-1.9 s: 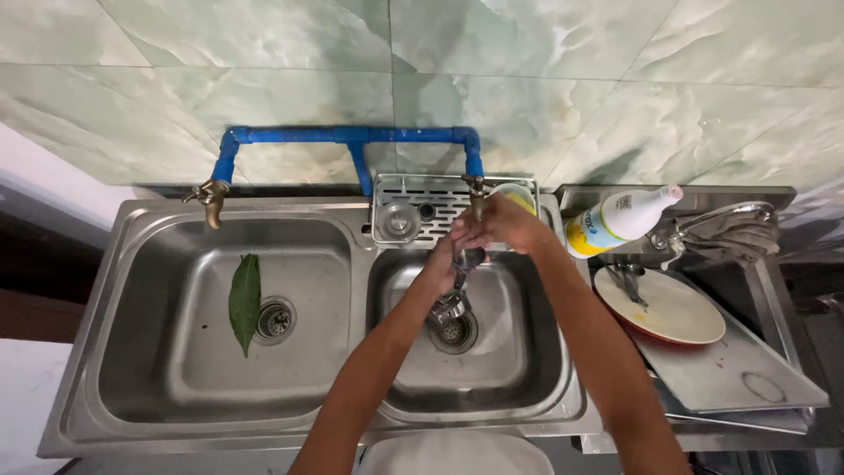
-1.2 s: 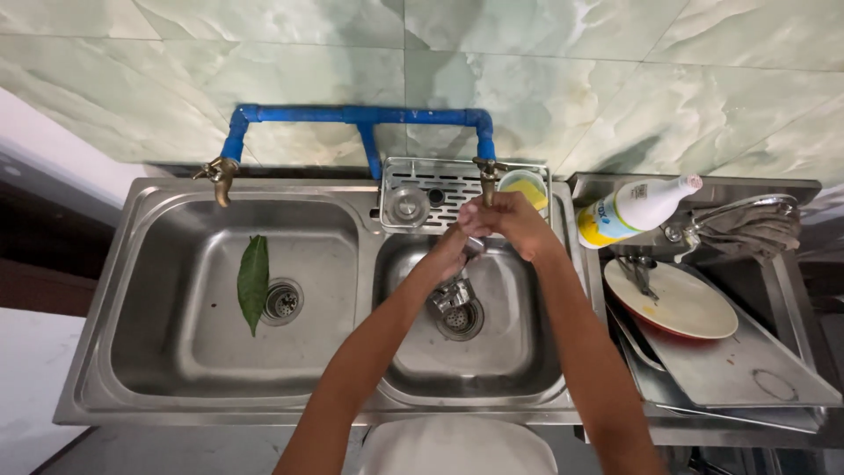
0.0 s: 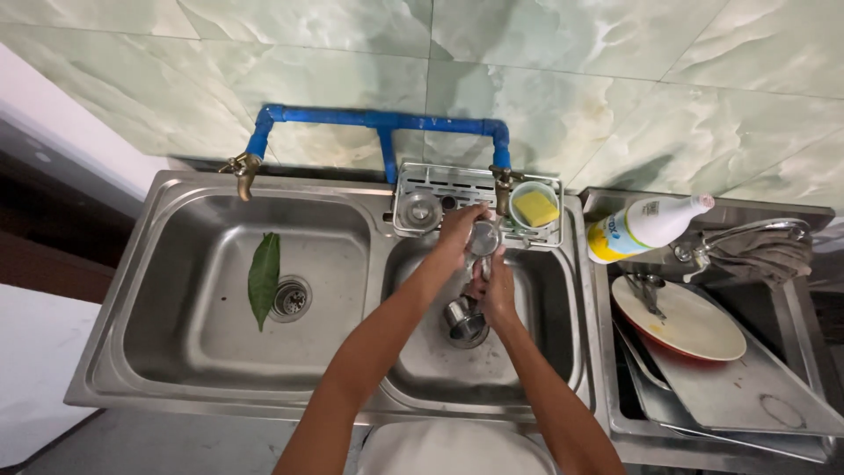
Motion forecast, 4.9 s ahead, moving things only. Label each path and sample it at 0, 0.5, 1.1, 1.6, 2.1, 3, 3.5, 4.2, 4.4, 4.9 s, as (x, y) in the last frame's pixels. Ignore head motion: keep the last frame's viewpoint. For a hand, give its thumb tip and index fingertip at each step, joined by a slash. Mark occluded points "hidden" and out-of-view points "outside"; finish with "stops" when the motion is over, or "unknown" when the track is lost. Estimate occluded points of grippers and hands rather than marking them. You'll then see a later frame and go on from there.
set of stainless steel measuring cups: (475, 274) (470, 283) (473, 288) (477, 281) (493, 279) (484, 271) (486, 271) (475, 278) stops
left hand: (484, 206)/(486, 217) (492, 205)/(501, 216) (517, 204)/(512, 222) (466, 225)/(485, 261) (461, 283)/(482, 262) (477, 253)/(494, 229) (483, 253)/(490, 227) (478, 260)/(481, 225) (479, 268)/(483, 228) (493, 262)/(488, 228)
right hand: (505, 247)/(480, 274) (488, 248)/(488, 273) (483, 252)/(489, 272) (503, 239)/(502, 260) (542, 245)/(536, 268) (527, 251)/(523, 269) (524, 260)/(522, 255) (496, 296)/(491, 277) (500, 296)/(495, 287) (506, 285)/(510, 272)

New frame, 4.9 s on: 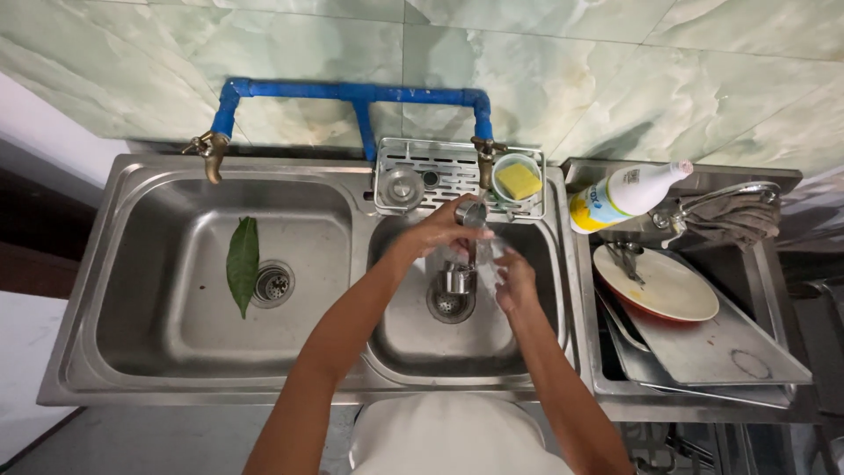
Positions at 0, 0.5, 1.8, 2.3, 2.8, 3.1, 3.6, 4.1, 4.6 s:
set of stainless steel measuring cups: (466, 253) (463, 256) (468, 232) (468, 239) (461, 234) (453, 232) (460, 239) (470, 266) (479, 278)
left hand: (488, 237)/(481, 202) (478, 226)/(485, 201) (480, 170)/(487, 184) (470, 159)/(474, 174) (476, 157)/(487, 168) (471, 158)/(478, 168) (492, 175)/(486, 184) (498, 197)/(500, 212) (479, 222)/(484, 215)
right hand: (499, 259)/(502, 246) (481, 207)/(482, 201) (465, 243)/(469, 220) (482, 222)/(465, 237) (476, 206)/(470, 231) (469, 206)/(462, 222) (473, 208)/(454, 225) (488, 228)/(476, 263) (491, 240)/(472, 265)

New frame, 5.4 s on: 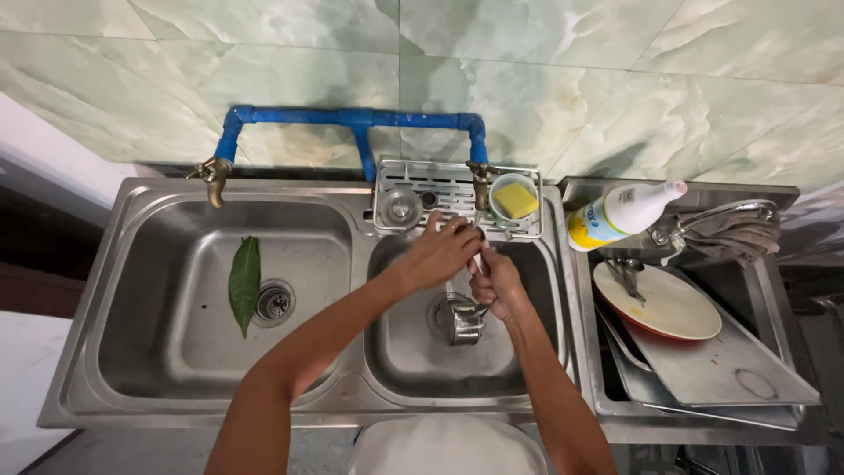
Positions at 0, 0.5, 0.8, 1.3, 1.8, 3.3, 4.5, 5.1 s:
set of stainless steel measuring cups: (470, 286) (455, 288) (464, 278) (461, 266) (473, 255) (464, 259) (479, 249) (459, 255)
left hand: (465, 257)/(479, 243) (469, 252)/(472, 219) (500, 228)/(484, 214) (470, 170)/(490, 203) (462, 240)/(471, 249) (452, 252)/(456, 232) (459, 255)/(470, 220) (445, 230)/(474, 239)
right hand: (488, 243)/(476, 270) (482, 244)/(479, 263) (480, 234)/(476, 262) (472, 235)/(479, 258) (493, 212)/(490, 232) (476, 259)/(481, 247) (490, 239)/(482, 260) (472, 264)/(481, 233)

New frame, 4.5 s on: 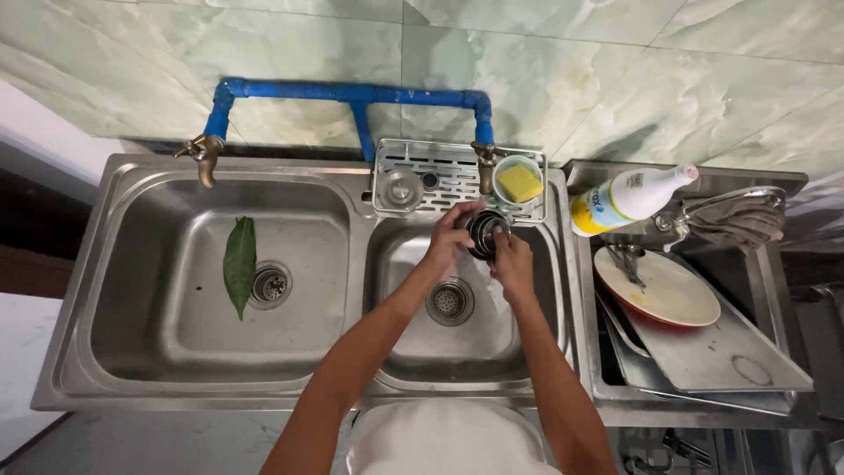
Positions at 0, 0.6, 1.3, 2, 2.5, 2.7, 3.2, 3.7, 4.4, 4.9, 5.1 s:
set of stainless steel measuring cups: (487, 236) (466, 242) (473, 240) (473, 233) (471, 235) (471, 235) (476, 227) (478, 231) (493, 234) (474, 242) (467, 245)
left hand: (467, 242)/(479, 206) (451, 216)/(481, 226) (457, 211)/(477, 224) (457, 199)/(481, 208) (449, 211)/(468, 200) (463, 226)/(469, 201) (470, 243)/(464, 205) (461, 256)/(475, 207) (456, 250)/(463, 208) (447, 258)/(457, 215) (450, 259)/(459, 217)
right hand: (499, 226)/(489, 247) (480, 251)/(491, 220) (473, 267)/(500, 215) (471, 251)/(496, 217) (485, 232)/(472, 251) (485, 232)/(467, 259) (500, 226)/(495, 228) (509, 221)/(508, 220) (575, 240)/(560, 227) (521, 241)/(502, 232) (483, 256)/(478, 245)

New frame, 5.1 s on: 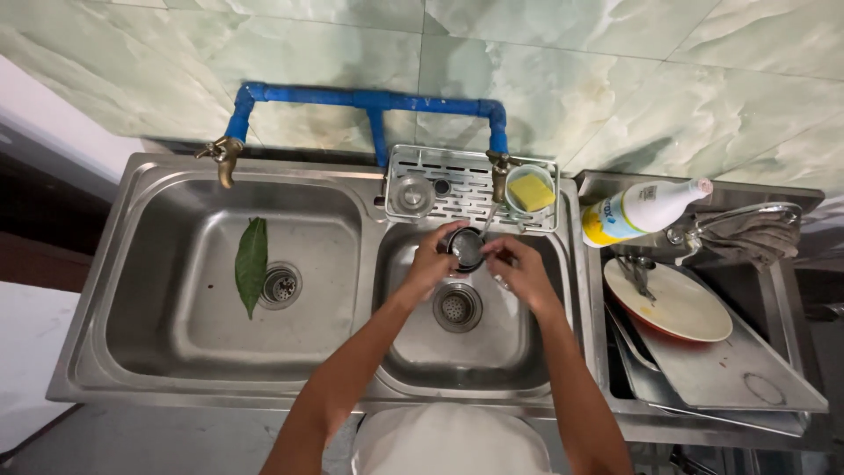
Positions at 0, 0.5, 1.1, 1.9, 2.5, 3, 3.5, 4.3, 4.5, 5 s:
set of stainless steel measuring cups: (475, 252) (478, 260) (474, 254) (487, 264) (481, 264) (491, 266) (494, 265) (485, 255) (485, 255) (493, 255)
left hand: (457, 266)/(467, 224) (460, 271)/(468, 227) (464, 272)/(467, 227) (477, 262)/(471, 243) (483, 258)/(481, 247) (457, 271)/(472, 237) (465, 258)/(483, 223) (477, 251)/(491, 215) (476, 249)/(490, 216) (483, 254)/(504, 217)
right hand: (491, 264)/(485, 252) (491, 249)/(497, 242) (491, 250)/(497, 245) (491, 240)/(494, 232) (491, 256)/(472, 237) (528, 281)/(522, 257) (531, 300)/(527, 278) (481, 296)/(494, 255) (489, 290)/(488, 256) (485, 279)/(496, 262)

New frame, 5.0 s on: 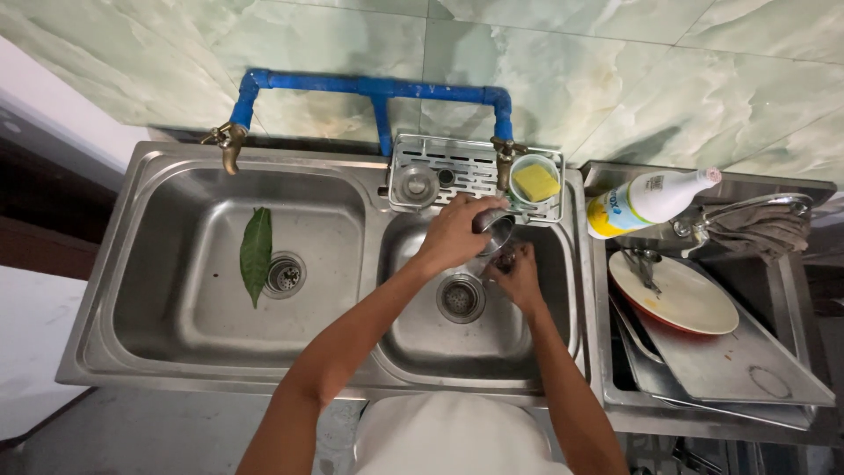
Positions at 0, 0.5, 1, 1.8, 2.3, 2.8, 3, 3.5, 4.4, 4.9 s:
set of stainless steel measuring cups: (496, 241) (491, 242) (493, 234) (479, 234) (509, 242) (484, 238) (476, 229) (493, 222) (489, 253) (474, 257)
left hand: (485, 239)/(506, 202) (479, 238)/(500, 205) (482, 226)/(484, 208) (438, 201)/(467, 217) (518, 212)/(508, 202) (503, 195)/(498, 187) (492, 186)/(487, 181) (481, 245)/(490, 239) (495, 246)/(497, 225) (455, 212)/(467, 198)
right hand: (487, 267)/(500, 250) (486, 279)/(511, 219) (516, 221)/(516, 213) (510, 216)/(486, 217) (523, 222)/(511, 242) (485, 216)/(487, 233) (482, 215)/(483, 231) (509, 210)/(506, 228) (520, 275)/(509, 242) (545, 281)/(533, 269)

